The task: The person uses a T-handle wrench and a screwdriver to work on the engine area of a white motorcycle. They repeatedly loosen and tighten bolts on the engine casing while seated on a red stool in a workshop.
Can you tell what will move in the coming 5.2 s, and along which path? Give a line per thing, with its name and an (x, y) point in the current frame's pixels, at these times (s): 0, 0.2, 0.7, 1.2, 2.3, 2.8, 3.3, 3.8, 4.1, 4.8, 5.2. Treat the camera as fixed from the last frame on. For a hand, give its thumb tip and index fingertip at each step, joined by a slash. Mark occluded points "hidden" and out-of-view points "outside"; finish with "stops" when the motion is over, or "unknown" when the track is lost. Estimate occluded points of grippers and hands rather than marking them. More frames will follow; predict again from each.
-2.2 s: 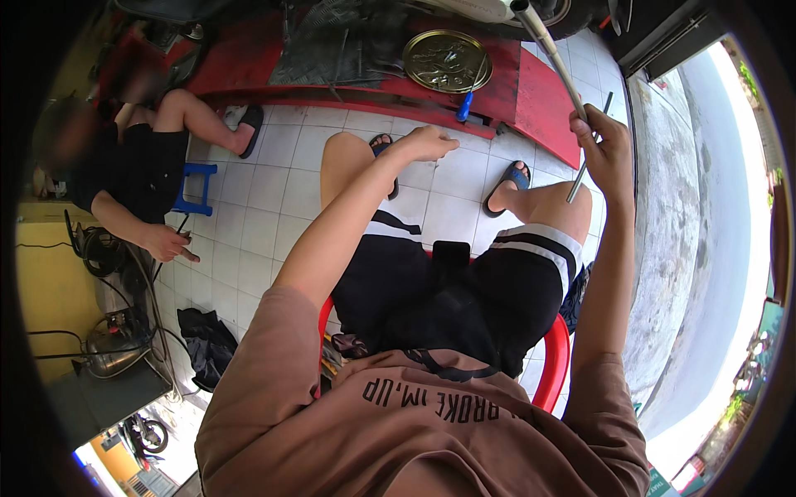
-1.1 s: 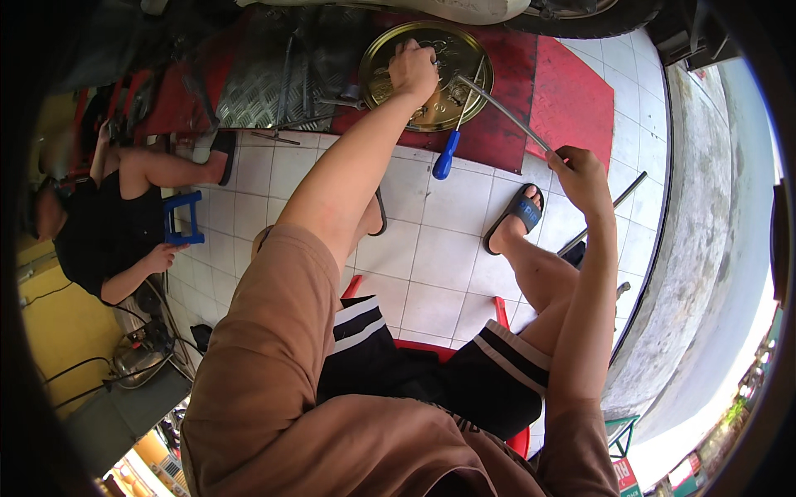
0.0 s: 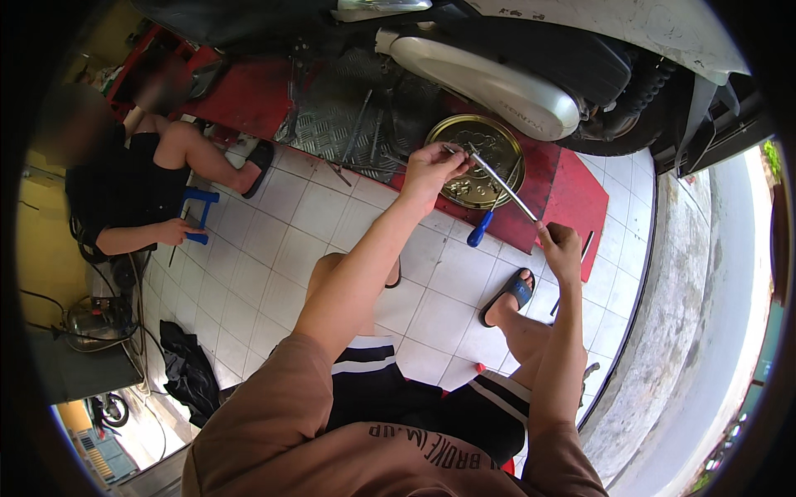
steel T-handle wrench: (512, 195) (512, 195) (502, 199) (466, 230) (493, 201) (493, 201) (496, 194) (497, 192) (486, 186) (489, 188) (481, 183)
small metal bolt: (455, 152) (457, 145) (454, 144) (465, 130) (493, 109) (491, 106) hidden hidden hidden hidden hidden
left hand: (461, 152)/(463, 150) (465, 148)/(467, 146) (465, 148)/(467, 150) (474, 152)/(475, 144) (494, 112)/(491, 117) (492, 109)/(488, 113) (490, 106)/(489, 111) (491, 102)/(492, 107) stops
right hand: (538, 223)/(550, 243) (539, 222)/(549, 243) (524, 228)/(531, 250) (460, 263)/(455, 274) (478, 224)/(472, 233) (482, 225)/(475, 233) (487, 210)/(476, 223) (482, 203)/(474, 216) (469, 201)/(463, 216) (471, 195)/(463, 210) (461, 188)/(451, 204)

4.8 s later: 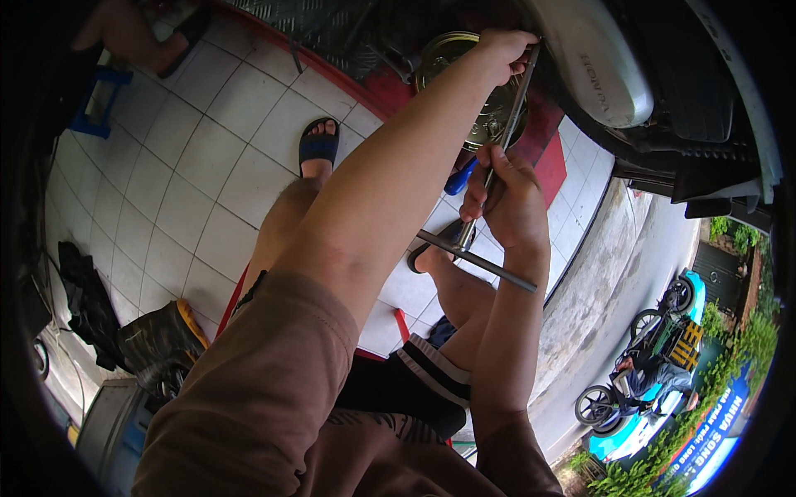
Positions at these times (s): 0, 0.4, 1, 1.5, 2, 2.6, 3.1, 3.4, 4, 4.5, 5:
steel T-handle wrench: (506, 137) (499, 127) (490, 117) (497, 112) (506, 115) (504, 106) (502, 103) (505, 101) (511, 96) (502, 98) (507, 102)
left hand: (535, 39)/(537, 44) (535, 36)/(534, 42) (517, 56)/(501, 71) (369, 141)/(365, 153) (446, 274)/(468, 228) (433, 249)/(437, 174) (429, 244)/(412, 172) (438, 249)/(419, 173) (446, 232)/(432, 162) (461, 262)/(462, 202) (462, 259)/(477, 191)
right hand: (501, 144)/(481, 158) (495, 130)/(471, 145) (496, 113)/(476, 123) (479, 103)/(457, 117) (439, 146)/(421, 162) (452, 136)/(446, 162) (463, 134)/(459, 152) (465, 130)/(446, 129) (474, 125)/(461, 125) (457, 125)/(445, 129) (468, 123)/(451, 127)

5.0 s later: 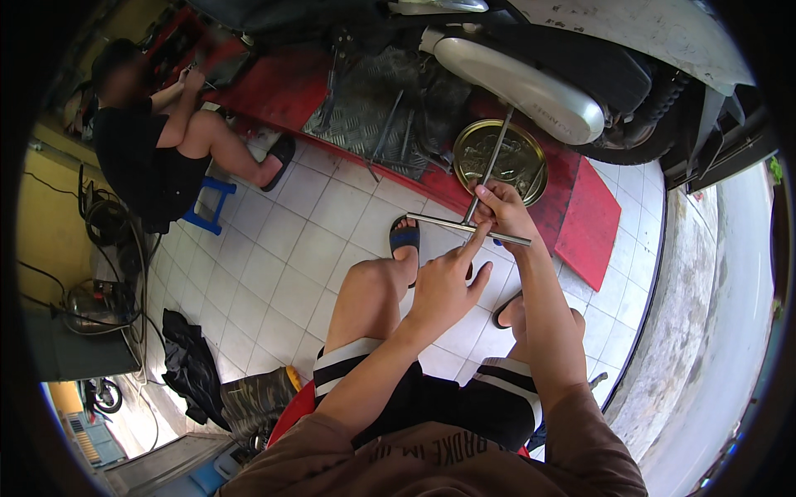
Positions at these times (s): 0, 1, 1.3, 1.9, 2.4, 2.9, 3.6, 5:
steel T-handle wrench: (490, 163) (482, 164) (485, 166) (526, 191) (567, 210) (557, 207) (527, 200) (499, 195)
small metal bolt: hidden hidden hidden hidden hidden hidden (461, 153) (482, 104)
left hand: (492, 269)/(486, 221) (469, 231)/(445, 192) (471, 229)/(460, 203) (478, 271)/(465, 266) (504, 153)/(507, 141) (489, 144)/(489, 145) (461, 158)/(463, 154) (487, 114)/(483, 117)
right hand: (476, 185)/(470, 191) (469, 184)/(466, 192) (469, 188)/(471, 200) (539, 214)/(542, 222) (573, 230)/(576, 247) (571, 227)/(574, 241) (555, 223)/(568, 245) (500, 218)/(494, 241)

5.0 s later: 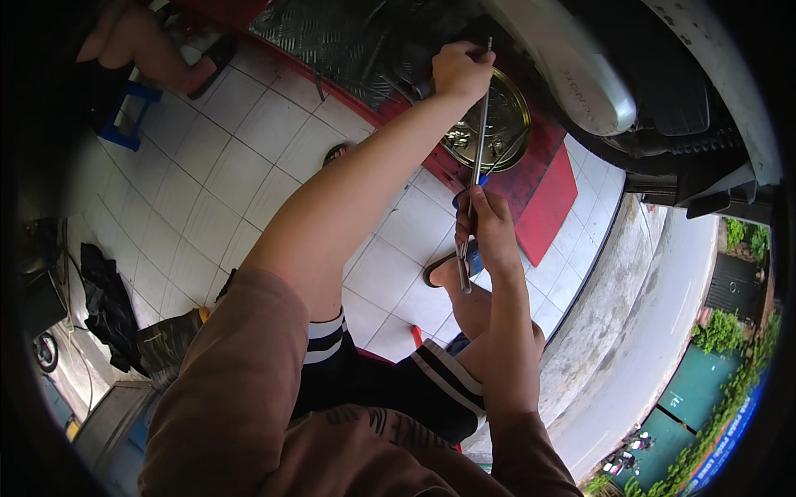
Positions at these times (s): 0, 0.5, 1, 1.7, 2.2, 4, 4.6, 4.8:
steel T-handle wrench: (479, 155) (492, 125) (483, 119) (434, 112) (398, 63) (371, 52) (389, 66) (383, 40)
left hand: (492, 56)/(483, 57) (498, 44)/(485, 24) (502, 43)/(486, 20) (488, 27)/(483, 29) (309, 114)/(325, 136) (301, 52)/(320, 34) (387, 130)/(361, 101) (372, 99)/(342, 51)
right hand: (476, 184)/(462, 209) (491, 141)/(473, 166) (479, 138)/(462, 161) (398, 149)/(394, 153) (368, 87)/(360, 96) (408, 43)/(398, 52) (410, 55)/(399, 58) (416, 30)/(399, 35)

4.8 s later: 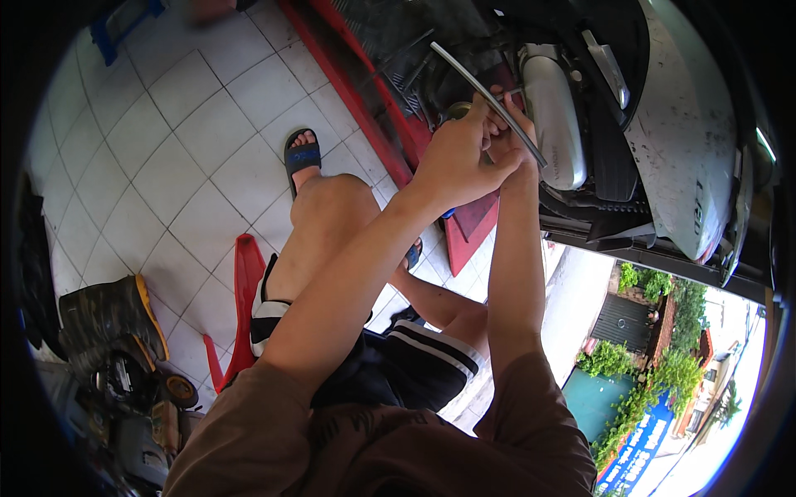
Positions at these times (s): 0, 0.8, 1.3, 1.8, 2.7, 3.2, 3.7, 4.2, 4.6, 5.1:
steel T-handle wrench: (500, 99) (499, 104) (495, 119) (493, 117) (485, 116) (486, 115) (495, 112) (497, 115) (497, 126) (503, 128)
black smartphone: hidden hidden hidden hidden (418, 322) (768, 212) (741, 153) hidden hidden hidden
left hand: (512, 145)/(491, 98) (510, 134)/(500, 96) (485, 136)/(451, 145) (484, 122)/(487, 115) (454, 120)/(457, 113) (448, 128)/(449, 119) (451, 126)/(454, 119) (456, 136)/(458, 128) (452, 174)/(466, 167) (456, 188)/(474, 143)
right hand: (504, 96)/(490, 91) (498, 102)/(486, 99) (504, 107)/(491, 106) (398, 298)/(399, 298) (445, 301)/(455, 300) unknown

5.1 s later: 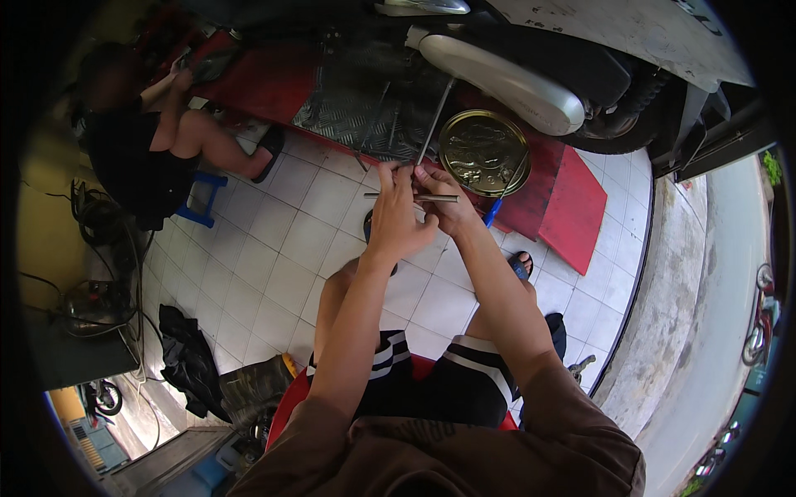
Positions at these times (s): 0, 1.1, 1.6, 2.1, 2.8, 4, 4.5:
steel T-handle wrench: (430, 134) (402, 130) (395, 140) (395, 139) (396, 140) (402, 145) (405, 140)
left hand: (424, 212)/(409, 168) (406, 201)/(415, 183) (366, 183)/(400, 204) (403, 198)/(414, 179) (366, 170)/(396, 182) (389, 184)/(405, 196) (381, 191)/(389, 194)
right hand: (416, 166)/(406, 175) (378, 166)/(374, 176) (383, 154)/(377, 163) (393, 149)/(389, 157) (396, 144)/(389, 155) (410, 137)/(405, 144) (417, 133)/(409, 138)

